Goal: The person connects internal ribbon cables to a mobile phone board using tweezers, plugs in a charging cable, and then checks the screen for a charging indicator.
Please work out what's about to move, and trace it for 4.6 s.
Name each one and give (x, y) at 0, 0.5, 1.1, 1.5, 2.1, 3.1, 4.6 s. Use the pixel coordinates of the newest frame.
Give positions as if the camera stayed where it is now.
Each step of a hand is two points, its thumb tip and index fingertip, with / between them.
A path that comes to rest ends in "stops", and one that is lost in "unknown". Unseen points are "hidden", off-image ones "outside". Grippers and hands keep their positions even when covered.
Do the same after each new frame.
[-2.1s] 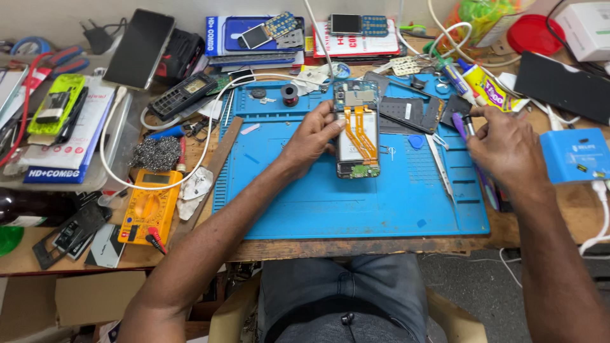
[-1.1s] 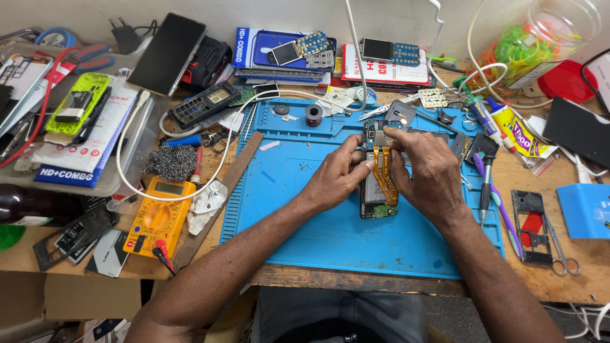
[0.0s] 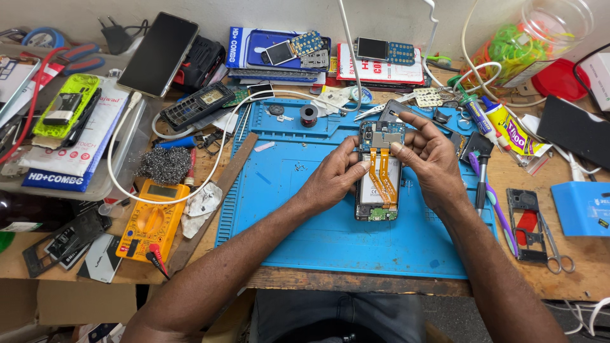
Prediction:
opened smartphone with orange ribbon cables: (378, 171) (378, 171) (377, 172) (371, 176) (368, 180) (369, 182) (364, 180)
left hand: (366, 161)/(370, 144) (366, 161)/(371, 144) (366, 162)/(371, 145) (370, 156)/(364, 152) stops
right hand: (395, 148)/(401, 117) (394, 148)/(401, 115) (395, 148)/(401, 114) (385, 152)/(395, 115) (381, 161)/(391, 119) (379, 160)/(388, 121) (378, 170)/(389, 118)

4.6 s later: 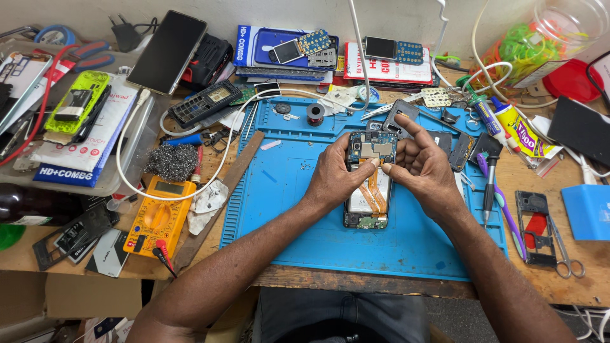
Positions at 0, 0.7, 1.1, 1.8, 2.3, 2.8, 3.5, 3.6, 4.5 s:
right hand: (385, 169)/(397, 117) (387, 162)/(397, 119) (393, 156)/(402, 126) (386, 162)/(385, 151) (385, 156)/(387, 150) (385, 165)/(382, 152) (385, 160)/(384, 150) stops

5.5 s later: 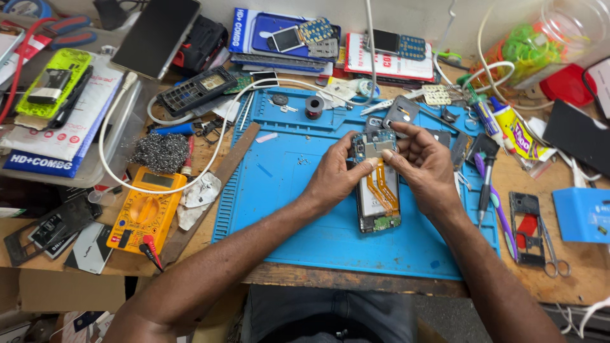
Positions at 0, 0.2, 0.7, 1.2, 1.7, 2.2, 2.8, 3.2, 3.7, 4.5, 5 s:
opened smartphone with orange ribbon cables: (376, 181) (362, 171) (382, 147) (393, 148) (391, 145) (389, 131) (361, 134) (359, 134) (353, 137) (351, 130) (344, 129)
white multi-head charging cable: hidden hidden hidden hidden outside outside (441, 245) (429, 242) (431, 221) (423, 222) (410, 242)
left hand: (375, 162)/(374, 145) (351, 149)/(346, 132) (382, 160)/(387, 147) (392, 162)/(397, 147) (391, 161)/(394, 149) (390, 152)/(394, 142) (384, 164)/(375, 137) (382, 167)/(367, 135) (379, 165)/(368, 139) (376, 164)/(366, 140) (378, 165)/(367, 130)
right hand: (384, 155)/(391, 126) (377, 147)/(379, 121) (515, 243)/(544, 218) outside outside outside (444, 204)/(453, 181) (425, 199)/(440, 182) (406, 198)/(419, 191) (400, 199)/(410, 188) (420, 199)/(478, 175)

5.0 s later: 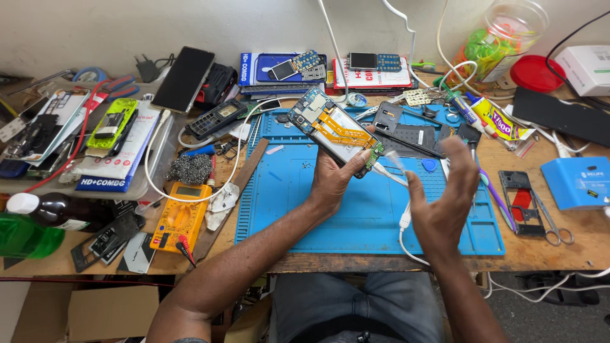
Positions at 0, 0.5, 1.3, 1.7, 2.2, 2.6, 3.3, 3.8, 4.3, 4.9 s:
opened smartphone with orange ribbon cables: (336, 131) (350, 135) (356, 132) (352, 132) (362, 127) (366, 127) (352, 130) (399, 144) (404, 156) (397, 163)
white multi-head charging cable: (406, 216) (408, 241) (393, 241) (396, 240) (397, 239) (397, 239) (398, 237) (437, 268) (446, 285) (432, 287)
left hand: (367, 154)/(356, 129) (358, 151)/(363, 127) (346, 130)/(348, 114) (346, 127)/(345, 109) (347, 129)/(348, 111) (352, 134)/(353, 114) (339, 116)/(341, 103) (388, 131)/(392, 118) (400, 149)/(397, 129) (382, 145)/(387, 132)
right hand: (405, 175)/(442, 144) (374, 173)/(398, 131) (371, 176)/(367, 163) (362, 175)/(361, 155) (366, 170)/(364, 145) (369, 171)/(369, 144) (358, 175)/(357, 149) (401, 197)/(400, 171) (405, 198)/(404, 174) (395, 204)/(399, 180)

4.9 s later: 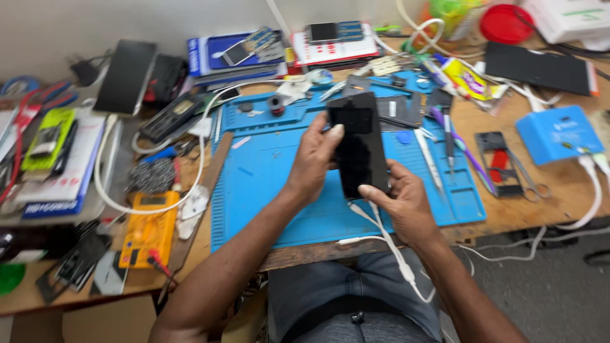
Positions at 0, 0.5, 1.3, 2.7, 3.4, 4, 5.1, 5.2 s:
opened smartphone with orange ribbon cables: (358, 146) (356, 147) (318, 135) (315, 141) (314, 126) (327, 127) (334, 127) (335, 127)
white multi-head charging cable: (406, 272) (397, 274) (419, 264) (404, 217) (400, 216) (402, 228) (401, 233) (402, 233)
left hand: (340, 128)/(345, 113) (339, 132)/(345, 113) (252, 123)/(290, 90) (327, 140)/(324, 112) (349, 151)/(343, 137) (355, 159)/(343, 136) (351, 154)/(345, 131) (352, 154)/(346, 131)
right hand: (361, 190)/(363, 163) (359, 191)/(362, 167) (352, 153)/(332, 135) (369, 158)/(367, 145) (361, 164)/(364, 153) (366, 148)/(365, 123) stops

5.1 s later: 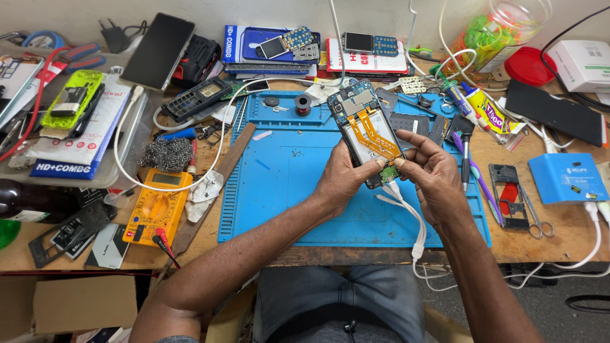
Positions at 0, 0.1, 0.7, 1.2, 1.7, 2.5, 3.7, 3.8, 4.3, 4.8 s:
opened smartphone with orange ribbon cables: (367, 134) (367, 135) (365, 133) (365, 139) (376, 149) (375, 159) (381, 140) (383, 138) (381, 138) (370, 126)
white multi-head charging cable: (418, 249) (419, 249) (417, 247) (416, 252) (412, 267) (401, 269) (405, 263) (406, 261) (406, 261) (413, 246)
left hand: (381, 163)/(377, 140) (382, 164)/(377, 140) (377, 148)/(379, 136) (345, 120)/(356, 133) (359, 130)/(367, 145) (365, 135)/(370, 147) (388, 170)/(384, 147) (391, 179)/(388, 153) (387, 179)/(386, 153) (383, 163)/(378, 141)
right hand: (397, 164)/(399, 135) (395, 164)/(398, 136) (392, 163)/(404, 128) (391, 167)/(401, 133) (389, 120)/(389, 94) (374, 135)/(384, 97) (402, 178)/(404, 144) (403, 175)/(405, 144) (403, 171)/(405, 143) (397, 180)/(404, 157)

